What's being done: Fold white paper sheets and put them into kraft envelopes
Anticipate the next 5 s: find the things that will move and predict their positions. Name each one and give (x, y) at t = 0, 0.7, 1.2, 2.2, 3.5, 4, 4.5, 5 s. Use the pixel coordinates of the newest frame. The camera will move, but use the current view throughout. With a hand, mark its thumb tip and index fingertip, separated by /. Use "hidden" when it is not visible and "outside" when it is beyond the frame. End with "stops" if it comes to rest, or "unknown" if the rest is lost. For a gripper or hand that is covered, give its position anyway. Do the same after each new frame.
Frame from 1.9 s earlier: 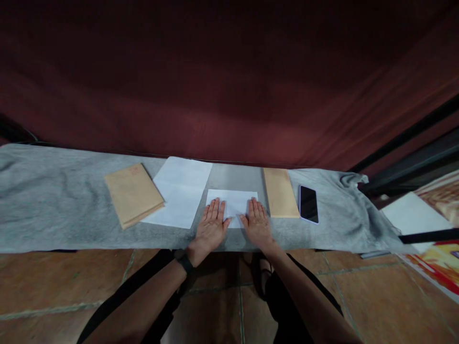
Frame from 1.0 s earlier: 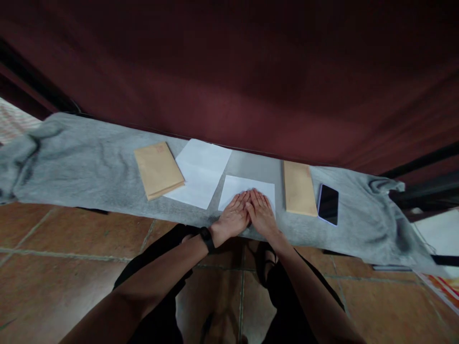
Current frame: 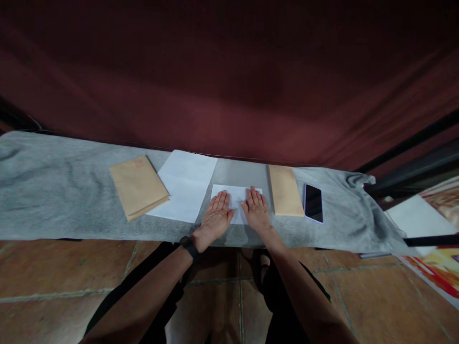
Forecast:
left hand: (232, 211)/(228, 196) (229, 205)/(221, 191) (229, 201)/(222, 187) (247, 214)/(251, 204) (235, 209)/(237, 198) (220, 224)/(233, 213) (224, 227)/(235, 220) (223, 230)/(233, 216)
right hand: (243, 203)/(248, 190) (255, 208)/(263, 196) (259, 200)/(259, 203) (243, 232)/(235, 225) (239, 234)/(233, 218) (239, 224)/(235, 210) (236, 206)/(232, 197) (229, 195)/(232, 183)

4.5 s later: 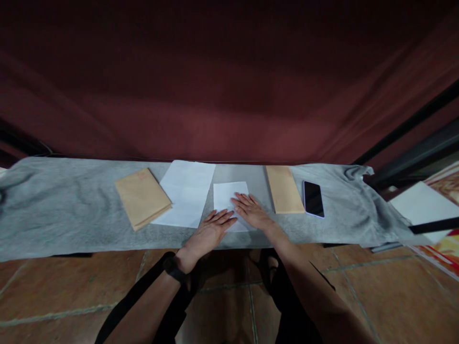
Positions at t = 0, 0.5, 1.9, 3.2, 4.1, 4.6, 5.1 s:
left hand: (226, 230)/(237, 222) (226, 233)/(235, 219) (217, 228)/(226, 215) (247, 205)/(250, 195) (222, 241)/(227, 217) (220, 232)/(230, 220) (228, 227)/(239, 221)
right hand: (236, 209)/(232, 201) (229, 198)/(231, 187) (247, 213)/(244, 201) (248, 232)/(238, 220) (250, 230)/(240, 216) (257, 225)/(242, 218) (254, 201)/(252, 193)

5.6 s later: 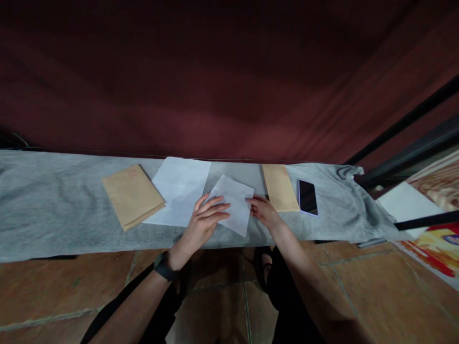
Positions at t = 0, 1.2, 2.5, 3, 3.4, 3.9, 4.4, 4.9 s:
folded white paper sheet: (231, 204) (238, 194) (235, 203) stops
left hand: (218, 217)/(229, 218) (221, 208)/(212, 195) (230, 206)/(232, 191) (227, 204)/(221, 191) (222, 207)/(214, 193) (231, 216)/(228, 201) (225, 216)/(218, 200) (237, 225)/(236, 210)
right hand: (246, 200)/(249, 198) (249, 207)/(253, 204) (233, 199)/(233, 190) (242, 200)/(247, 189) (245, 201)/(251, 190) (237, 212)/(240, 198) (246, 209)/(252, 196) (235, 209)/(233, 199)

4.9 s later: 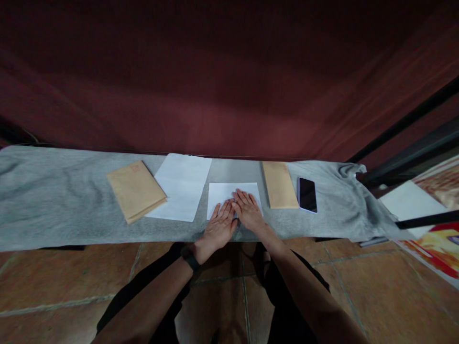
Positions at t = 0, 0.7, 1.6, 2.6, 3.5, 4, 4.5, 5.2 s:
left hand: (235, 221)/(235, 207) (230, 202)/(232, 190) (224, 200)/(214, 186) (236, 217)/(230, 199) (231, 217)/(230, 201) (230, 202)/(228, 189) (228, 196)/(225, 184) (223, 206)/(213, 192)
right hand: (233, 205)/(232, 195) (234, 197)/(235, 187) (244, 199)/(254, 188) (245, 210)/(252, 195) (235, 218)/(238, 201) (239, 200)/(242, 190) (236, 195)/(242, 184) (240, 198)/(251, 187)

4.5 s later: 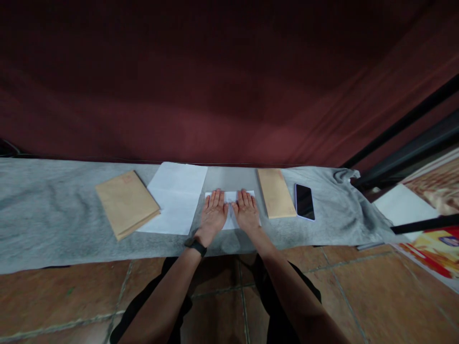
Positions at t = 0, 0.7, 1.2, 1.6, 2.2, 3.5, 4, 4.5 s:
left hand: (226, 205)/(222, 193) (220, 216)/(210, 202) (222, 223)/(217, 206) (228, 229)/(225, 212) (222, 224)/(213, 208) (229, 228)/(224, 211) stops
right hand: (234, 204)/(239, 192) (238, 208)/(249, 196) (239, 212)/(248, 198) (234, 221)/(237, 205) (237, 221)/(244, 204) (294, 201)/(312, 200) (295, 200)/(312, 199) (314, 213)/(314, 209)

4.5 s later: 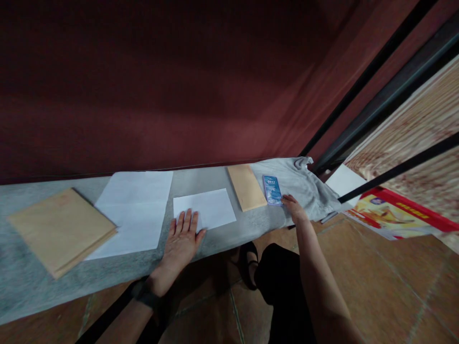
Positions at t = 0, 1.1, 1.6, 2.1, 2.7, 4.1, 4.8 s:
left hand: (204, 230)/(196, 214) (203, 230)/(196, 214) (204, 230)/(196, 214) (207, 231)/(200, 215) (205, 230)/(207, 214) (200, 222)/(190, 208) (202, 225)/(199, 210)
right hand: (281, 200)/(281, 196) (276, 199)/(279, 194) (274, 197)/(283, 191) (285, 193)/(285, 188) (205, 224)/(203, 209) (212, 216)/(217, 200) (204, 219)/(206, 205)

